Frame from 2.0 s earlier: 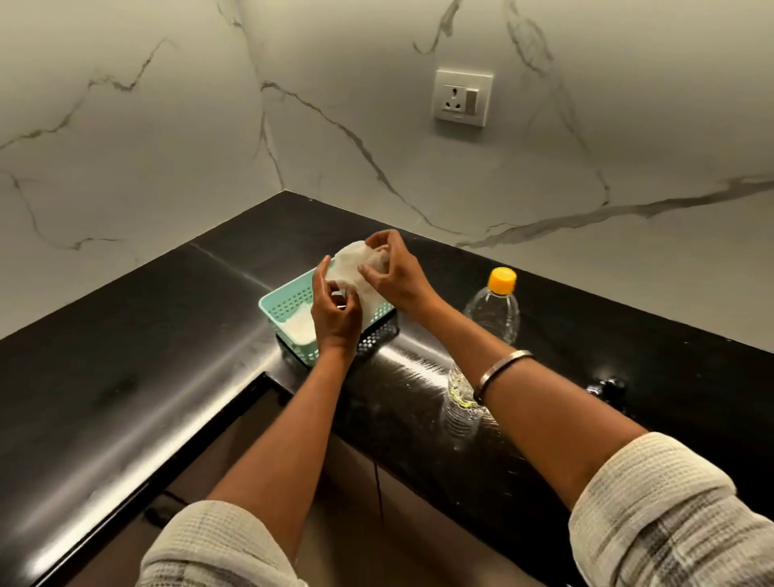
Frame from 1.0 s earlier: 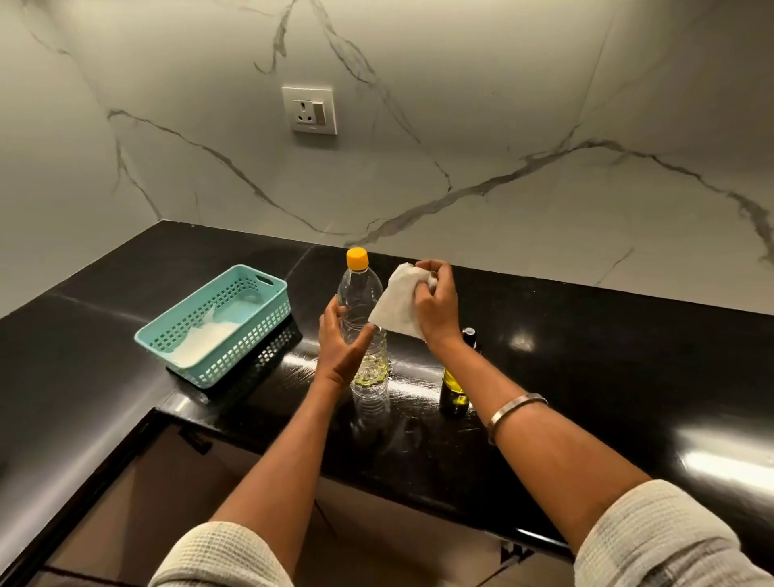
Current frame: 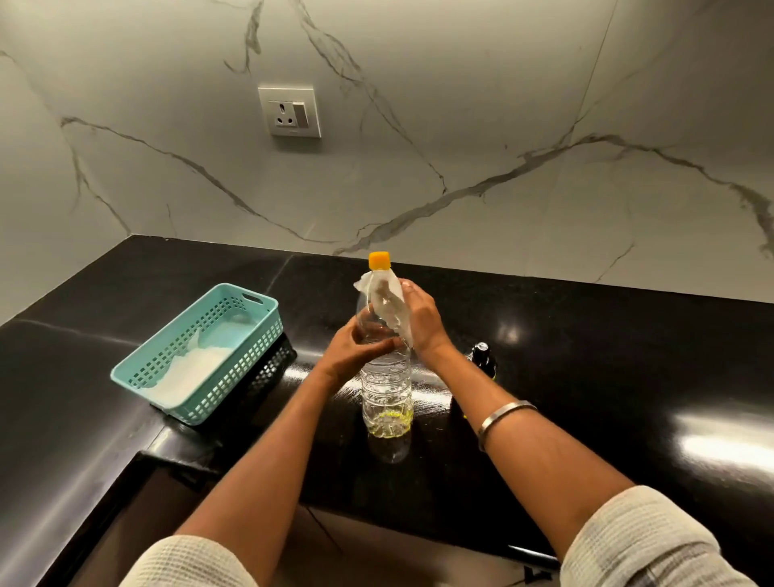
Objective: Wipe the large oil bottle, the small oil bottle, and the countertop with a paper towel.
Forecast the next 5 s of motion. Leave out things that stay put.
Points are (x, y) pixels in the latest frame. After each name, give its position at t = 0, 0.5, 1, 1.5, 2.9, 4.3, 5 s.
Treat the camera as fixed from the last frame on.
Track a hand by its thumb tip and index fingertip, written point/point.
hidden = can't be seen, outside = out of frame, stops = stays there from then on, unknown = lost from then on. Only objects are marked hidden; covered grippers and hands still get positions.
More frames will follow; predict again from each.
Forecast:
white paper towel: (387, 300) (401, 294) (392, 282) (395, 287) (390, 293) (391, 329) (393, 336)
large clear oil bottle with yellow cap: (385, 347) (384, 332) (383, 328) (386, 331) (387, 316) (364, 264) (361, 267)
left hand: (401, 347)/(390, 314) (382, 312)/(380, 318) (405, 326)/(389, 311) (399, 327)/(378, 289) (396, 293)/(384, 265) (371, 241)/(339, 217) (382, 266)/(334, 228)
right hand: (400, 283)/(382, 288) (408, 285)/(402, 275) (405, 275)/(389, 269) (404, 268)/(375, 279) (397, 284)/(371, 294) (401, 316)/(370, 329) (399, 332)/(381, 328)

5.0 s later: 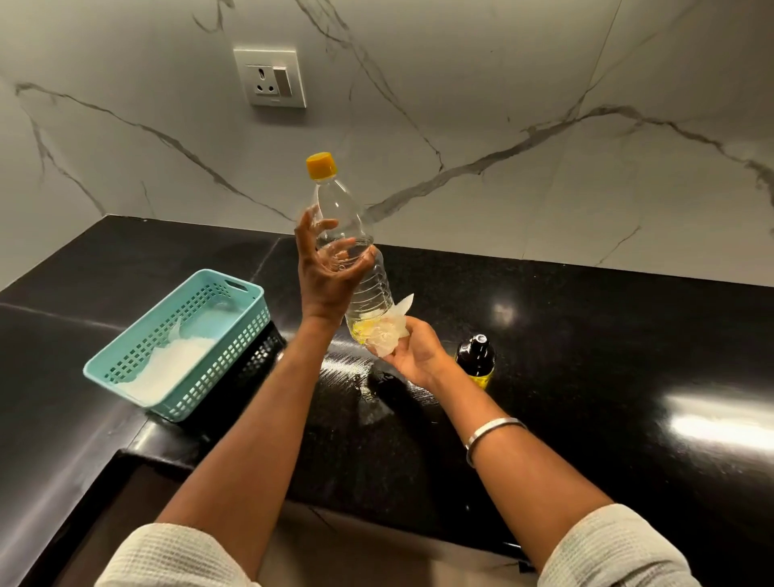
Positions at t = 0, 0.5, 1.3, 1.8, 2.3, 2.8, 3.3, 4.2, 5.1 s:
white paper towel: (387, 327) (393, 325) (348, 315) (354, 308) (406, 307) (402, 314) (351, 335) (372, 357) (446, 400)
large clear oil bottle with yellow cap: (351, 254) (347, 252) (296, 238) (295, 230) (328, 235) (357, 233) (367, 243) (389, 257) (389, 261)
left hand: (374, 254)/(321, 211) (369, 252)/(318, 211) (316, 234)/(264, 206) (316, 227)/(263, 197) (349, 238)/(304, 196) (379, 241)/(340, 200) (386, 251)/(350, 212) (395, 277)/(368, 229) (431, 378)/(425, 357)
right hand: (393, 323)/(374, 319) (396, 334)/(397, 313) (335, 336)/(344, 315) (334, 332)/(352, 308) (404, 322)/(405, 311) (401, 337)/(399, 318) (365, 352)/(348, 334) (385, 360)/(371, 350) (457, 414)/(448, 401)

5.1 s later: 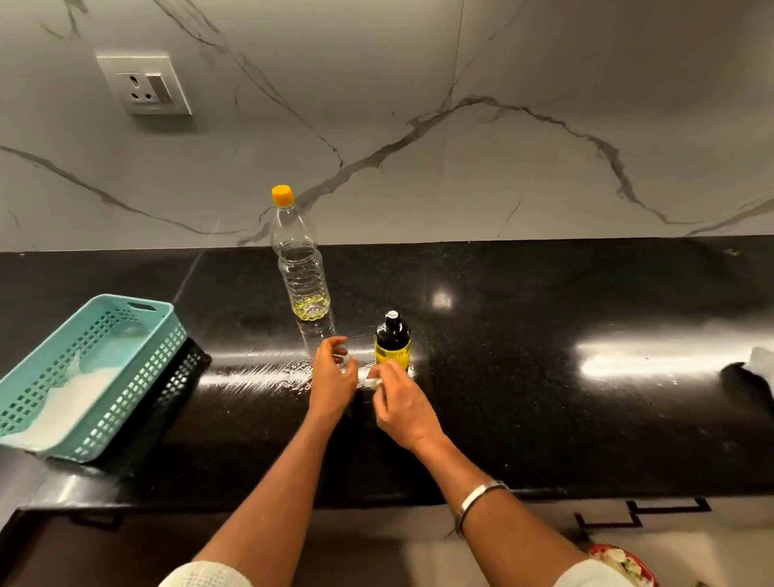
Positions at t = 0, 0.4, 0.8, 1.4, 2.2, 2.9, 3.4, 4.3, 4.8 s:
white paper towel: (369, 376) (437, 349) (412, 338) (421, 355) (428, 331) (434, 319) (408, 321) (426, 315) hidden
small oil bottle with black top: (392, 344) (392, 344) (391, 339) (397, 341) (407, 323) (409, 315) (389, 301) (403, 309) (412, 306)
left hand: (355, 361)/(347, 342) (415, 367)/(385, 339) (410, 347)/(388, 338) (417, 367)/(400, 332) (421, 358)/(411, 307) (423, 350)/(392, 274) (407, 330)/(388, 292) (423, 339)/(405, 299) (426, 338)/(415, 295)
right hand: (380, 386)/(371, 377) (441, 357)/(436, 345) (410, 349)/(407, 333) (422, 324)/(401, 324) (440, 294)/(407, 304) (443, 282)/(415, 289) (400, 323)/(402, 316) (421, 308)/(415, 300) (438, 299)/(409, 302)

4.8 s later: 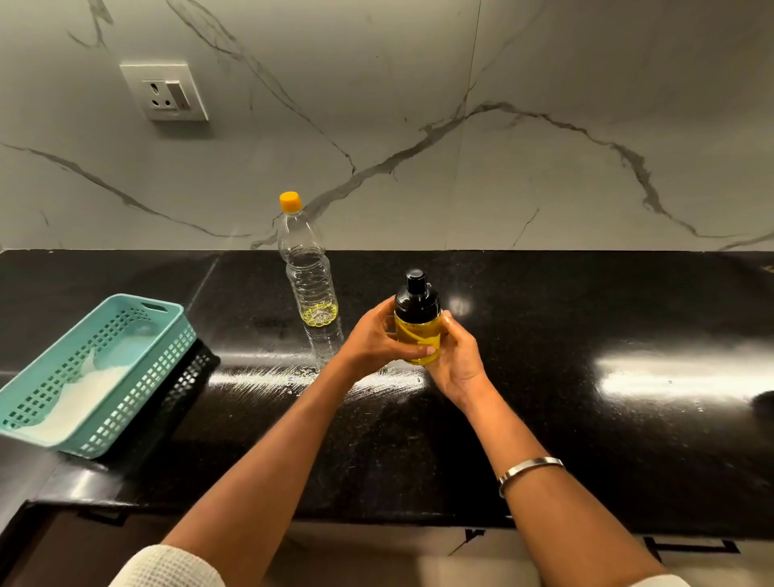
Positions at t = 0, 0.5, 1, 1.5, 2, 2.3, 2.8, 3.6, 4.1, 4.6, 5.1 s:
white paper towel: hidden hidden hidden hidden (397, 360) (391, 354) (416, 358) (416, 340) (421, 344) (420, 341) (422, 337)
small oil bottle with black top: (417, 318) (416, 320) (433, 323) (436, 320) (435, 316) (417, 305) (393, 307) (385, 301) (394, 301) (399, 302) (390, 291)
left hand: (430, 352)/(421, 307) (428, 352)/(418, 311) (434, 358)/(436, 319) (445, 355)/(441, 305) (444, 348)/(442, 297) (431, 335)/(420, 293) (412, 330)/(395, 293) (406, 324)/(386, 291) (414, 323)/(395, 288) (419, 326)/(400, 293) (412, 308)/(391, 285)
right hand: (445, 312)/(414, 314) (439, 314)/(412, 316) (427, 321)/(406, 326) (431, 307)/(400, 316) (427, 317)/(393, 342) (413, 341)/(386, 350) (415, 338)/(407, 333) (405, 343)/(397, 335) (403, 344)/(400, 335) (401, 344)/(394, 335) (426, 349)/(428, 340)

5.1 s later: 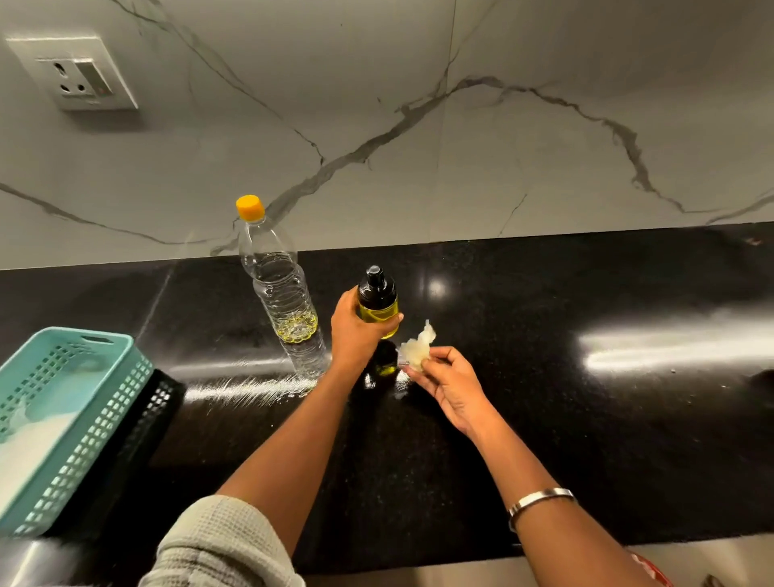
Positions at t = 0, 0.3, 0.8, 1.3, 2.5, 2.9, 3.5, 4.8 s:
white paper towel: (416, 349) (417, 362) (420, 361) (416, 360) (299, 397) (272, 437) (250, 418) (319, 379)
left hand: (403, 318)/(377, 294) (400, 313)/(375, 289) (399, 313)/(376, 290) (404, 321)/(360, 284) (210, 439)/(207, 419) (203, 443)/(201, 422) (184, 443)/(182, 422) (199, 421)/(203, 398)
right hand: (422, 362)/(422, 352) (426, 360)/(415, 357) (412, 359)/(417, 346) (418, 355)/(416, 343) (288, 425)/(292, 418) (266, 470)/(268, 458) (253, 416)/(250, 415) (324, 379)/(321, 383)

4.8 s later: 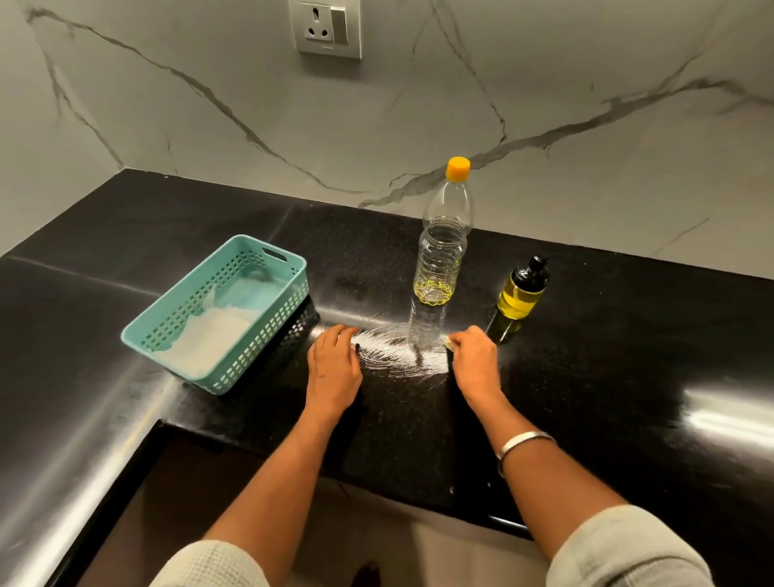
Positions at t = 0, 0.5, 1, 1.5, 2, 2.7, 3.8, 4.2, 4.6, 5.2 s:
white paper towel: (450, 344) (422, 355) (402, 373) (376, 356) (352, 340) (570, 442) outside outside outside outside
left hand: (349, 347)/(354, 329) (349, 344)/(354, 326) (353, 343)/(357, 325) (312, 344)/(316, 326) (326, 341)/(332, 322) (507, 406)/(519, 386) outside outside outside outside
right hand: (456, 345)/(450, 348) (425, 358)/(418, 352) (406, 381)/(404, 383) (376, 331)/(369, 334) (361, 352)/(356, 351) (579, 445)/(573, 448) outside outside outside outside

